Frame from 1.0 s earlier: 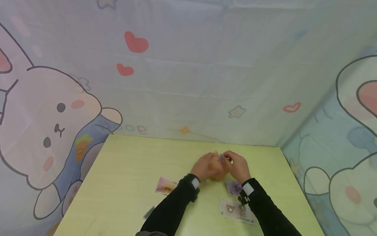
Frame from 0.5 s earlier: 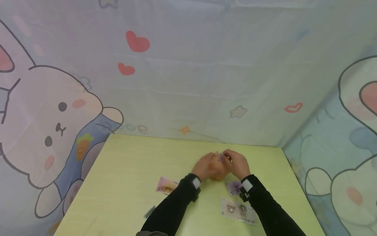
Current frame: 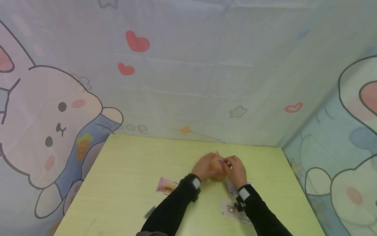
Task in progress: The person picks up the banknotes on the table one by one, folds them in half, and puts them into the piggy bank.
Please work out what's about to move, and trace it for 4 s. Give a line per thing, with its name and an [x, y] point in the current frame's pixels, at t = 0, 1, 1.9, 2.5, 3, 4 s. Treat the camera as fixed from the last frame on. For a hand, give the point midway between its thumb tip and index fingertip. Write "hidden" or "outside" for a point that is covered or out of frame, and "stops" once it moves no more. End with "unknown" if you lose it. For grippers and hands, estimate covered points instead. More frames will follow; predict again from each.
left hand: [222, 159] [225, 160] [218, 157] [182, 157] [169, 169] [169, 173]
right hand: [224, 158] [223, 161] [225, 160] [217, 159] [208, 165] [205, 178]

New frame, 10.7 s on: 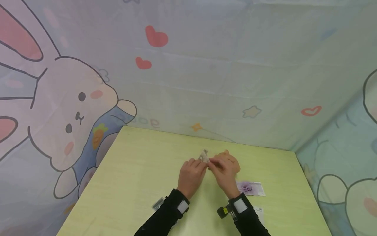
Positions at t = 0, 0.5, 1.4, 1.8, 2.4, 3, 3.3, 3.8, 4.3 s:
pink and orange banknote: [204, 157] [207, 161] [205, 169] stops

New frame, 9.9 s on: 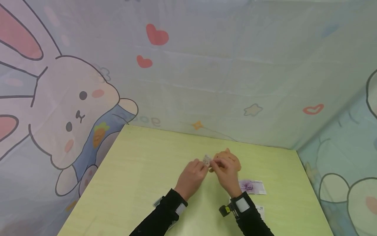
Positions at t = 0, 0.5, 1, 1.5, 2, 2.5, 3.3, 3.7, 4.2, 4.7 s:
left hand: [209, 165] [208, 160] [211, 156] [210, 157] [208, 160] [207, 164] [206, 163] [206, 164] [207, 163] [209, 163]

